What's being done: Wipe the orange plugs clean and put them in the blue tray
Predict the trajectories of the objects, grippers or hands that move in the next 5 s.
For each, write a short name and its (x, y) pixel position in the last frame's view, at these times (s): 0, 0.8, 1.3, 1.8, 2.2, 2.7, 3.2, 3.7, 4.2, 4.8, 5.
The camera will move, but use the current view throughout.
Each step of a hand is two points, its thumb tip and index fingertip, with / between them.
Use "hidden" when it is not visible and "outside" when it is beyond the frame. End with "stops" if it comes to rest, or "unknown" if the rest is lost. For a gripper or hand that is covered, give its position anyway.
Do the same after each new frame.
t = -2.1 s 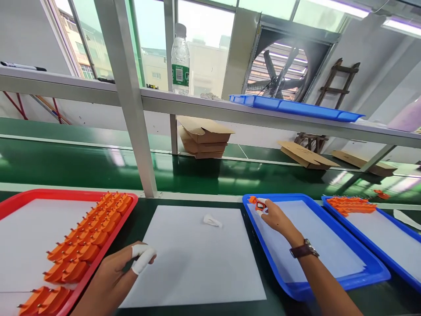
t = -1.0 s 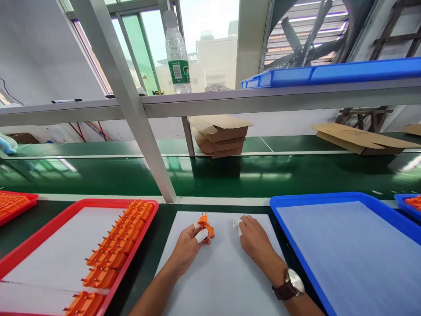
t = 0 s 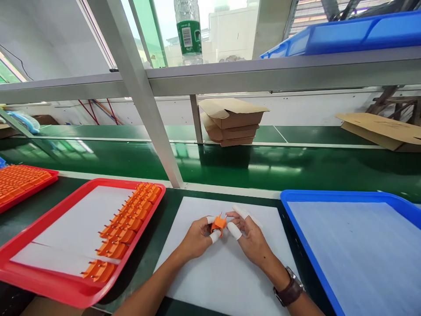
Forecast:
orange plug: (219, 225) (219, 221) (220, 220) (220, 224) (220, 228) (219, 230) (219, 230) (218, 227) (223, 233) (219, 222) (219, 221)
small white cloth: (241, 212) (241, 212) (241, 212) (241, 212) (241, 212) (241, 212) (241, 212) (245, 216) (232, 229) (228, 224) (226, 223)
left hand: (221, 232)/(226, 225) (217, 230)/(214, 206) (218, 226)/(221, 213) (222, 231)/(223, 217) (224, 235)/(225, 222) (223, 237)/(226, 223) (223, 236)/(225, 225) (222, 236)/(222, 223) (224, 241)/(228, 226) (224, 232)/(220, 217) (224, 232)/(217, 217)
right hand: (231, 225)/(231, 208) (229, 227)/(226, 221) (230, 223)/(229, 217) (227, 225)/(227, 220) (229, 233)/(222, 225) (228, 234)/(222, 230) (228, 235)/(223, 232) (243, 220)/(238, 212) (239, 234)/(222, 229) (234, 229)/(224, 223) (233, 232)/(223, 223)

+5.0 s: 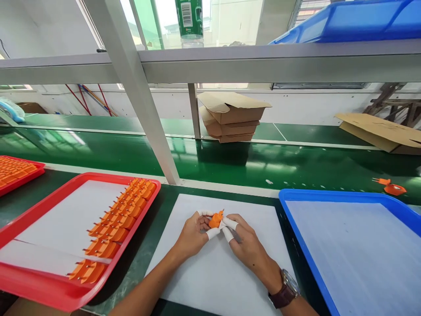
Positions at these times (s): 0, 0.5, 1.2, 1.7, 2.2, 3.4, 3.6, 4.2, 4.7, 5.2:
small white cloth: (224, 224) (220, 230) (224, 225) (224, 225) (222, 230) (220, 235) (226, 226) (225, 228) (228, 224) (225, 227)
left hand: (221, 231)/(214, 216) (220, 229)/(214, 215) (222, 234)/(219, 221) (218, 235)/(219, 224) (214, 230)/(218, 216) (210, 230)/(218, 220) (217, 226)/(214, 210) (216, 229)/(215, 210) (211, 229)/(218, 210) (210, 227)/(211, 205)
right hand: (230, 232)/(220, 222) (231, 233)/(217, 229) (234, 229)/(223, 221) (235, 230)/(222, 222) (235, 235)/(221, 231) (230, 237)/(219, 238) (236, 231)/(227, 231) (236, 233)/(228, 235) (240, 231)/(228, 228) (237, 233)/(225, 230)

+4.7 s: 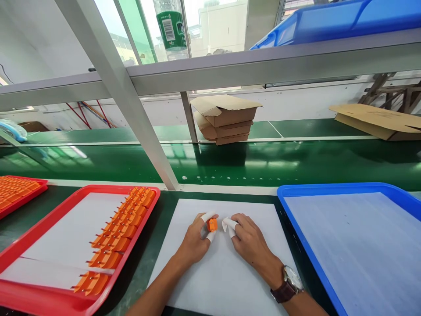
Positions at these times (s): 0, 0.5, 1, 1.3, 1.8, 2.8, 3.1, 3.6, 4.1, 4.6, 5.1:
orange plug: (212, 225) (211, 220) (212, 221) (216, 226) (212, 221) (214, 224) (210, 222) (204, 218) (203, 219) (203, 219) (205, 223)
left hand: (211, 232)/(216, 212) (210, 230)/(210, 208) (213, 228)/(210, 205) (216, 233)/(215, 209) (215, 228)/(208, 202) (217, 234)/(215, 210) (211, 228)/(214, 210) (207, 226)/(206, 205) (209, 237)/(216, 227) (218, 237)/(221, 222) (210, 230)/(208, 214)
right hand: (240, 231)/(228, 229) (237, 233)/(225, 231) (238, 232)/(228, 231) (236, 233)/(224, 232) (236, 223)/(233, 229) (241, 230)/(229, 227) (237, 233)/(225, 223) (243, 225)/(231, 210) (237, 228)/(226, 213) (230, 229)/(222, 221) (231, 223)/(226, 212)

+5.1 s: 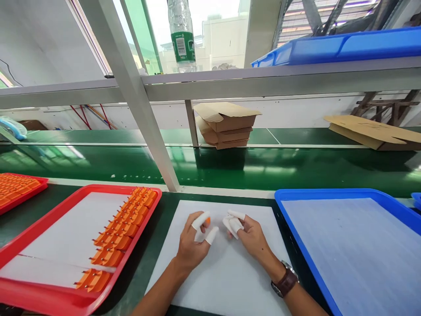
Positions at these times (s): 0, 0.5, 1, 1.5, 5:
orange plug: (207, 222) (216, 229) (214, 225) (211, 223) hidden
small white cloth: (230, 224) (228, 227) (226, 229) (222, 233) hidden
left hand: (212, 229)/(210, 213) (210, 234)/(219, 213) (216, 231)/(216, 210) (213, 229)/(213, 211) (39, 272)/(55, 241)
right hand: (231, 224)/(226, 212) (228, 227)/(221, 221) (226, 230)/(219, 226) (235, 237)/(222, 238) unknown

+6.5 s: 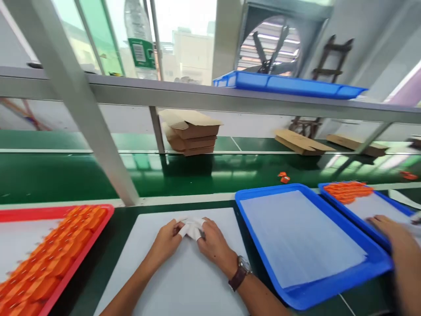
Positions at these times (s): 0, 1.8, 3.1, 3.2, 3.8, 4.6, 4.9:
small white cloth: (191, 229) (208, 235) (195, 236) (195, 235) (197, 232) (202, 236) (206, 233)
orange plug: (284, 178) (222, 183) (160, 226) (160, 225) (168, 224) (174, 233) (179, 234)
right hand: (201, 235)/(193, 226) (237, 196)/(224, 192) (200, 235)/(185, 235) (200, 235)/(185, 235) (202, 233)/(188, 233) (195, 235)/(188, 221) (198, 229)/(193, 218)

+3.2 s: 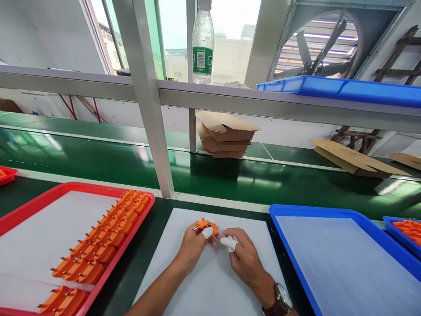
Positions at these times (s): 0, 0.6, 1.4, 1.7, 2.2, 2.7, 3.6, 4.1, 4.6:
small white cloth: (226, 241) (229, 239) (234, 245) (238, 242) (242, 245) (242, 244) (235, 251) (235, 253) hidden
orange plug: (207, 227) (218, 228) (219, 238) (224, 240) (221, 231) (220, 230) (221, 231) (221, 233) (221, 236)
left hand: (217, 228)/(217, 224) (223, 230)/(224, 225) (225, 247)/(228, 232) (230, 250)/(231, 234) (228, 242)/(226, 235) (224, 240)/(223, 230) (221, 238)/(219, 221) (222, 241)/(221, 225) (221, 245)/(222, 229)
right hand: (234, 244)/(221, 241) (236, 243)/(225, 239) (229, 242)/(225, 227) (232, 237)/(229, 224) (240, 239)/(236, 222) (236, 240)/(235, 224) (231, 231)/(228, 221) (228, 236)/(225, 226) (226, 241)/(221, 233)

